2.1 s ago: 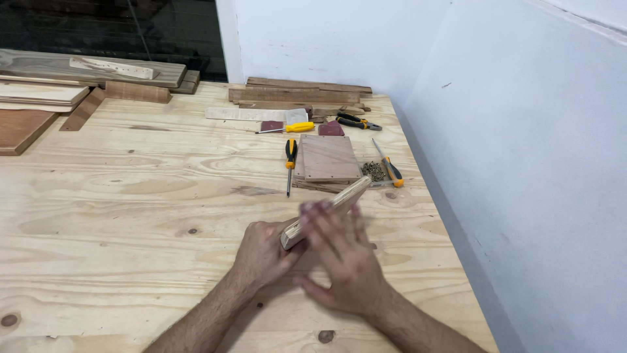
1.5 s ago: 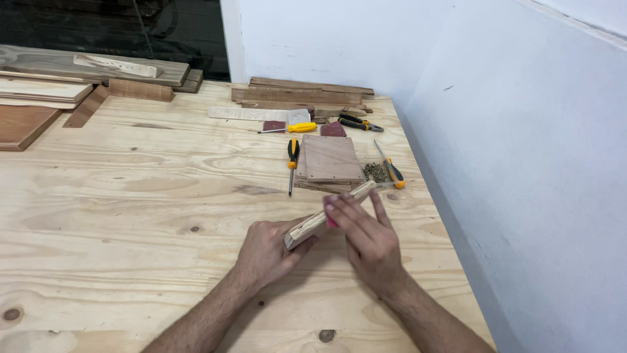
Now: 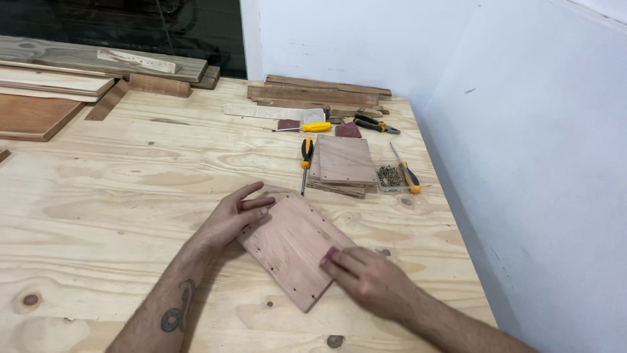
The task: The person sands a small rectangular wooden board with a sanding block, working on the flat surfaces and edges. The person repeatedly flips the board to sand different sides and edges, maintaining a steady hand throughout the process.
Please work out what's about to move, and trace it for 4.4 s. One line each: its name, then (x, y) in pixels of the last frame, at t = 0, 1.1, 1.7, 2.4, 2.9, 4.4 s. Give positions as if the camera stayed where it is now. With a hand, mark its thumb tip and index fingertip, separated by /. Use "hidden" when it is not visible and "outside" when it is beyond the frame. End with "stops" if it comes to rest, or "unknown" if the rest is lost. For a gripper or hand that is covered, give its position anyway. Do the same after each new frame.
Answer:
small plywood board with drilled holes: (296, 249) (306, 229) (309, 235) (314, 232) (318, 243) (326, 242)
small maroon sandpaper piece: (330, 259) (328, 260) (342, 245) (307, 281) (322, 254) (350, 201)
left hand: (266, 213)/(263, 184) (277, 205)/(273, 182) (279, 210)/(274, 187) (282, 212)/(277, 186) (294, 215)/(304, 211) (329, 259)/(327, 225)
right hand: (336, 274)/(325, 262) (333, 275)/(321, 263) (351, 262)/(334, 248) (316, 299)/(302, 289) (328, 272)/(316, 259) (353, 216)/(340, 200)

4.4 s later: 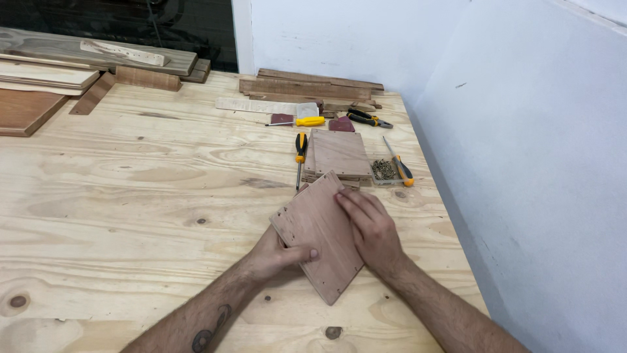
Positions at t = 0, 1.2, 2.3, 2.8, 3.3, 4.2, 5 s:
small plywood board with drilled holes: (322, 236) (326, 237) (327, 238) (325, 239) (322, 230) (312, 224) (309, 221)
small maroon sandpaper piece: (345, 195) (334, 176) (300, 197) (309, 198) (331, 270) (353, 228) (337, 212)
left hand: (326, 253)/(323, 220) (318, 249)/(324, 214) (316, 249)/(322, 220) (324, 261)/(324, 228) (311, 240)/(298, 185) (302, 232)/(295, 209) (298, 218)/(300, 207)
right hand: (349, 210)/(335, 194) (345, 194)/(326, 176) (307, 215)/(294, 201) (315, 222)/(299, 209) (338, 283)/(325, 278) (361, 242)/(346, 228) (324, 283)/(331, 213)

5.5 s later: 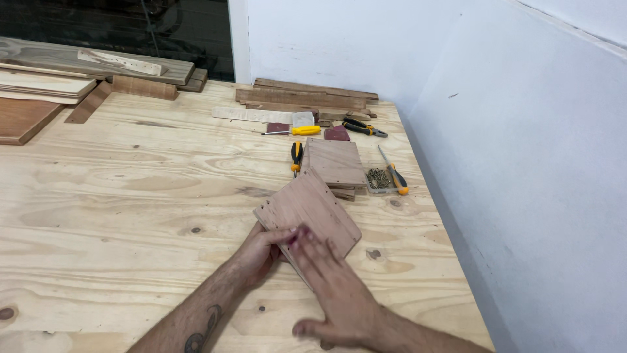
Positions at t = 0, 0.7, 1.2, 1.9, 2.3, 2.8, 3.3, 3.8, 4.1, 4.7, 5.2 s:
small plywood board with drilled holes: (308, 227) (306, 230) (304, 229) (303, 226) (322, 219) (327, 230) (329, 237) (331, 236) (333, 235) (334, 233) (336, 230)
small maroon sandpaper piece: (298, 236) (346, 213) (347, 234) (314, 246) (314, 255) (353, 229) (342, 205) (333, 219) (341, 208) (364, 192) (327, 217)
left hand: (298, 233)/(302, 225) (298, 241)/(298, 226) (294, 236)/(294, 221) (262, 201)/(280, 189) (317, 237)/(313, 243) (314, 249)/(321, 203) (320, 258)/(328, 209) (321, 257)/(328, 225) (321, 257)/(325, 229) (318, 253)/(324, 232) (318, 257)/(308, 253)
right hand: (292, 331)/(293, 243) (326, 262)/(343, 213) (311, 291)/(337, 234) (318, 276)/(312, 240) (317, 269)/(317, 247) (358, 234)/(361, 223) (351, 215)/(338, 221) (345, 235)/(333, 224) (353, 225)/(333, 213) (366, 217)/(353, 195) (305, 290)/(315, 228)

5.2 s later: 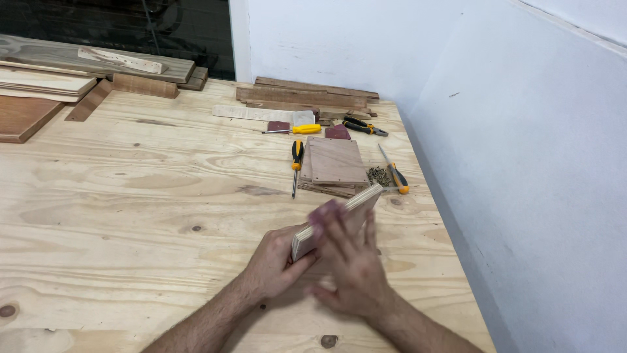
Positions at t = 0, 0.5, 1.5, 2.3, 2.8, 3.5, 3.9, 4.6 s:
small plywood board with drilled holes: (335, 228) (336, 224) (335, 223) (334, 228) (332, 229) (331, 227) (309, 239) (310, 227)
small maroon sandpaper piece: (326, 215) (306, 230) (299, 245) (372, 184) (336, 203) (324, 232) (384, 196) (320, 231)
left hand: (317, 255)/(307, 251) (309, 246)/(320, 215) (314, 250)/(314, 248) (318, 250)/(314, 246) (316, 249)/(299, 253) (324, 252)/(320, 216) (291, 208)/(291, 215) (303, 235)/(303, 227)
right hand: (304, 287)/(314, 226) (297, 317)/(297, 244) (299, 290)/(302, 252) (348, 226)/(359, 180) (313, 261)/(322, 204) (325, 247)/(318, 232) (388, 200)/(382, 192) (324, 239)/(315, 227)

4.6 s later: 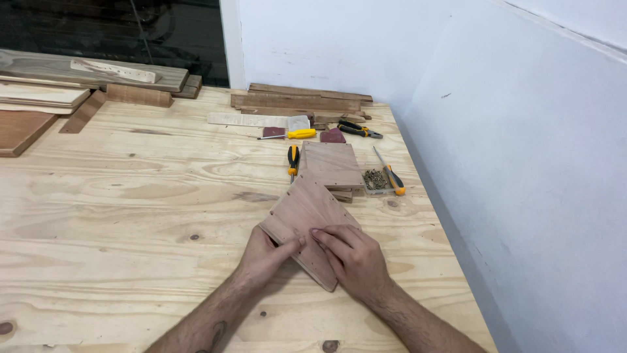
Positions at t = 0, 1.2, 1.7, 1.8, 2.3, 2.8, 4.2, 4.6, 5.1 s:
small maroon sandpaper piece: (319, 235) (314, 181) (308, 204) (300, 226) (309, 234) (338, 238) (351, 231) (354, 228) (349, 221)
left hand: (303, 240)/(302, 232) (317, 265)/(304, 191) (316, 273)/(304, 191) (308, 265)/(298, 191) (282, 223)/(295, 193) (293, 234)/(284, 188) (282, 233)/(284, 191) (283, 234)/(284, 191) (285, 235)/(286, 259)
right hand: (324, 244)/(315, 232) (321, 194)/(308, 187) (311, 221)/(298, 214) (305, 254)/(297, 236) (316, 253)/(306, 244) (342, 254)/(334, 247) (353, 247)/(344, 234) (360, 238)/(349, 231) (357, 234)/(346, 224)

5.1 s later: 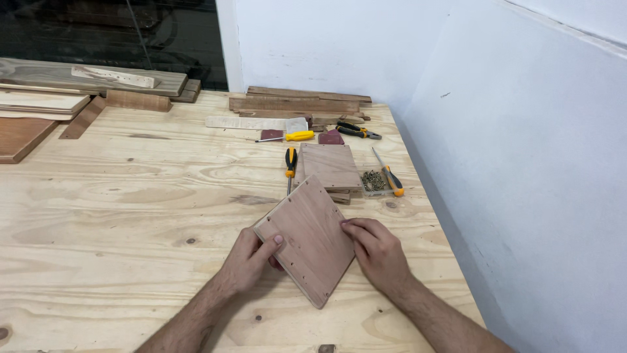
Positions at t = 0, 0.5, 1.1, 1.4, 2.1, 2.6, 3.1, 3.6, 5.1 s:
small maroon sandpaper piece: (346, 223) (351, 243) (305, 299) (318, 258) (345, 237) (337, 231) (297, 267) (299, 246) (315, 175)
left hand: (282, 237)/(283, 261) (282, 237)/(282, 259) (282, 237)/(278, 260) (281, 236)/(278, 261) (283, 236)/(282, 248) (284, 239)/(281, 253) (285, 238)/(281, 250) (285, 238)/(284, 255) (299, 262)/(302, 232)
right hand: (354, 236)/(343, 225) (352, 259)/(344, 252) (313, 317)/(303, 313) (324, 276)/(317, 270) (349, 249)/(339, 238) (335, 250)/(329, 235) (306, 326)/(289, 288) (314, 320)/(297, 261) (309, 227)/(310, 178)

